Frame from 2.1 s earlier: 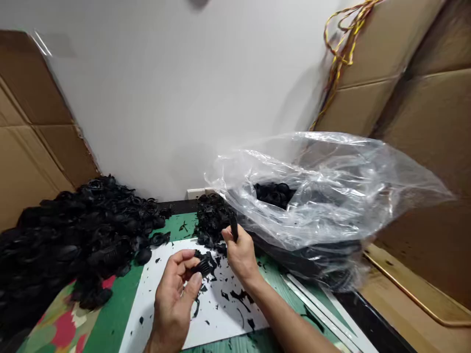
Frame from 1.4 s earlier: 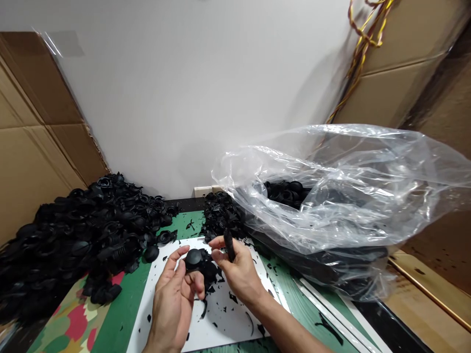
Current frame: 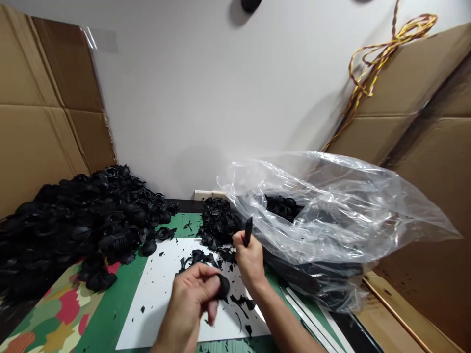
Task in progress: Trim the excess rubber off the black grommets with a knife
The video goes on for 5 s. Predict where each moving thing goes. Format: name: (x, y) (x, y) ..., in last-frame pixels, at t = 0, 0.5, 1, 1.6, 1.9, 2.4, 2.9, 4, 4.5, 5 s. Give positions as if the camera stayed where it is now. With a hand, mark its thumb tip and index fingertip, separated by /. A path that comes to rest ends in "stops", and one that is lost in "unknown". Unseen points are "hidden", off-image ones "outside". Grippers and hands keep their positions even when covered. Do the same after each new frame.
black-handled trimming knife: (248, 232) (226, 248) (222, 253) (222, 248) (222, 245) (232, 238) (236, 242) (219, 253) (224, 247) (223, 246)
black ribbed rubber grommet: (220, 286) (197, 267) (188, 264) (190, 267) (190, 268) (191, 267) (194, 268) (197, 269) stops
left hand: (223, 274)/(219, 277) (202, 269)/(197, 257) (182, 258)/(192, 255) (185, 259)/(193, 258) (185, 260)/(193, 257) (186, 261)/(194, 260) (189, 260)/(195, 258) (210, 275)/(197, 258) (202, 267)/(192, 259) (202, 267)/(193, 261)
right hand: (232, 237)/(233, 247) (220, 248)/(215, 246) (216, 255)/(210, 259) (215, 254)/(211, 258) (216, 251)/(212, 254) (225, 240)/(216, 245) (220, 244)/(217, 240) (203, 269)/(207, 276) (208, 259)/(215, 269) (208, 262)/(217, 270)

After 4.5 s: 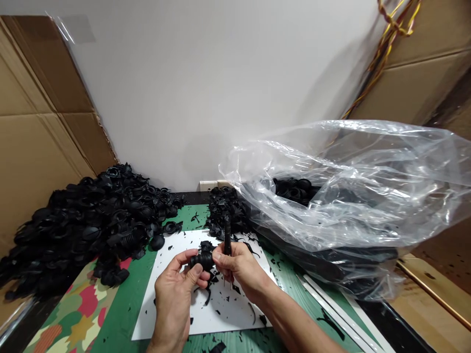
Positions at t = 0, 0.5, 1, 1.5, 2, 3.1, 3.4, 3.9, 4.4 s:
black-handled trimming knife: (227, 238) (226, 238) (251, 236) (231, 248) (237, 257) (229, 231) (214, 261) (221, 245) (222, 243)
black ribbed rubber grommet: (202, 261) (204, 261) (199, 264) (200, 267) (205, 269) (193, 265) (197, 263) (203, 258) (205, 260)
left hand: (205, 261)/(196, 253) (205, 261)/(197, 254) (203, 262)/(196, 258) (204, 265)/(198, 262) (207, 268)/(201, 266) (196, 255)/(195, 259) (194, 255)/(202, 269) (209, 266)/(197, 249) (212, 266)/(200, 250)
right hand: (210, 253)/(220, 261) (210, 255)/(221, 263) (229, 240)/(220, 239) (216, 254)/(212, 254) (218, 253)/(216, 258) (220, 242)/(217, 246) (206, 266)/(208, 275) (211, 259)/(216, 264) (212, 256)/(218, 262)

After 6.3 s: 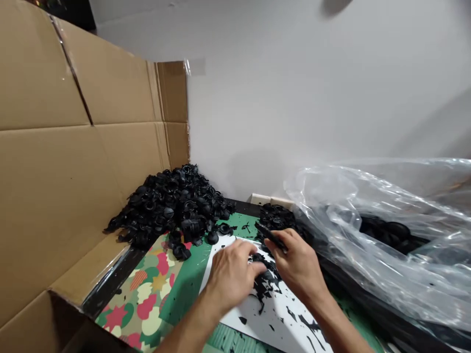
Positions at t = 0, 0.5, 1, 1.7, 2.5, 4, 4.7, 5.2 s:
black-handled trimming knife: (272, 237) (254, 228) (221, 215) (210, 214) (205, 207) (250, 279) (268, 220) (327, 226)
black ribbed rubber grommet: hidden hidden hidden hidden hidden hidden (243, 255) (267, 252)
heap of black rubber grommets: (172, 206) (172, 208) (175, 212) (181, 207) (177, 211) (182, 214) stops
bunch of black rubber trimmings: (265, 275) (252, 270) (252, 270) (252, 270) (252, 270) (285, 258) (282, 218) hidden
left hand: (262, 276)/(261, 269) (174, 194)/(168, 189) (150, 205)/(133, 200) (170, 206)/(170, 194) (165, 211)/(160, 202) (185, 214)/(163, 202) (232, 253)/(238, 253) (257, 247)/(257, 244)
right hand: (273, 234)/(270, 233) (249, 229)/(244, 234) (217, 217)/(212, 212) (205, 218)/(205, 204) (199, 209)/(198, 199) (264, 275)/(247, 255) (281, 225)/(272, 223) (312, 219)/(303, 233)

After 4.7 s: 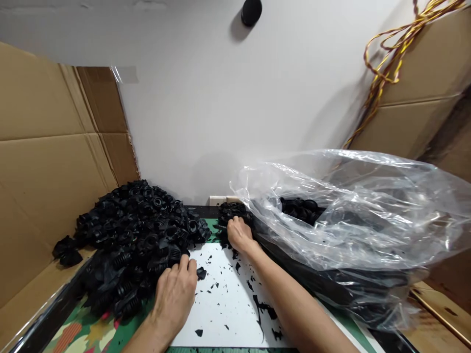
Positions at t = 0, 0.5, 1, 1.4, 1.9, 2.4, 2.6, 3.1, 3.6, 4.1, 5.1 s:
black-handled trimming knife: (224, 227) (262, 226) (277, 241) (276, 249) (267, 257) (262, 259) (262, 258) (260, 263) (271, 243) (236, 259) (264, 243)
black ribbed rubber grommet: (199, 273) (217, 265) (223, 258) (224, 259) (228, 268) (228, 271) (227, 270) (226, 270) (228, 271) (222, 266) (216, 261)
left hand: (186, 274)/(194, 272) (207, 262)/(208, 259) (224, 259)/(218, 251) (227, 269)/(217, 252) (230, 282)/(227, 261) (237, 278)/(232, 265) (236, 277)/(231, 262) (237, 276)/(233, 267) (235, 282)/(230, 266) (229, 265)/(225, 257) (219, 262)/(216, 255)
right hand: (235, 230)/(228, 230) (250, 223)/(248, 236) (252, 238)/(250, 241) (256, 245)/(244, 248) (243, 258)/(239, 258) (237, 262)/(236, 265) (237, 262)/(237, 267) (236, 266)/(236, 278) (252, 242)/(252, 246) (233, 259)/(230, 264) (258, 243)/(257, 253)

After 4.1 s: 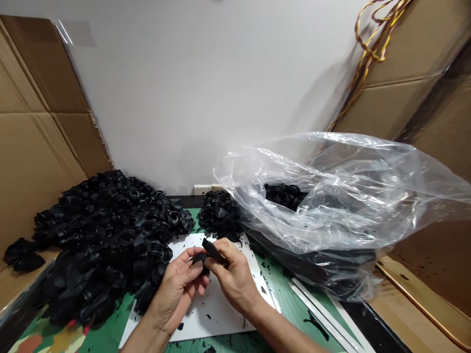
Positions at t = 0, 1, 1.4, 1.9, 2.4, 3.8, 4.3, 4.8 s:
black-handled trimming knife: (215, 253) (244, 233) (218, 249) (245, 236) (233, 239) (231, 243) (230, 244) (226, 249)
black ribbed rubber grommet: (200, 262) (195, 257) (201, 260) (198, 257) (190, 257) (209, 263) stops
left hand: (207, 261)/(204, 252) (197, 258)/(195, 250) (199, 258)/(200, 250) (194, 251)/(189, 255) (188, 251)/(185, 252) (210, 271)/(196, 252) (209, 274)/(201, 256) (216, 274)/(215, 273)
right hand: (212, 254)/(209, 259) (238, 234)/(238, 244) (210, 253)/(208, 255) (240, 235)/(241, 244) (231, 240)/(232, 249) (217, 247)/(217, 255) (214, 248)/(214, 257) (212, 251)/(216, 261)

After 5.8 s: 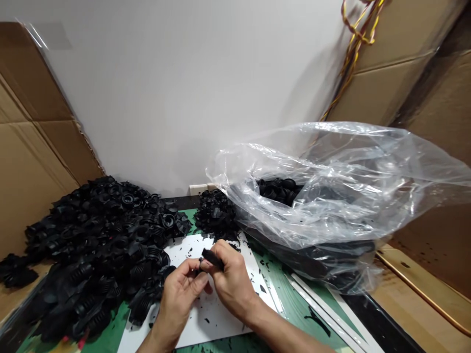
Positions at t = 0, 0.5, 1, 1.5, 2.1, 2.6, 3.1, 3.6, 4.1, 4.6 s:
black-handled trimming knife: (213, 259) (241, 232) (220, 255) (225, 245) (218, 258) (243, 233) (234, 242) (226, 250) (230, 247) (227, 247)
black ribbed rubber grommet: (199, 272) (205, 267) (202, 274) (209, 274) (199, 266) (200, 266) (198, 258) (204, 261) stops
left hand: (206, 272)/(207, 273) (198, 268)/(204, 274) (197, 262)/(206, 272) (205, 265)/(204, 253) (198, 259)/(198, 255) (199, 262)/(203, 257) (199, 258)/(197, 247) (209, 271)/(206, 251) (210, 269)/(202, 257) (205, 268)/(203, 256)
right hand: (209, 264)/(212, 273) (233, 228)/(233, 242) (206, 263)/(207, 269) (206, 253)/(210, 259) (207, 258)/(211, 267) (235, 228)/(236, 237) (217, 240)/(219, 252) (206, 256)/(217, 266) stops

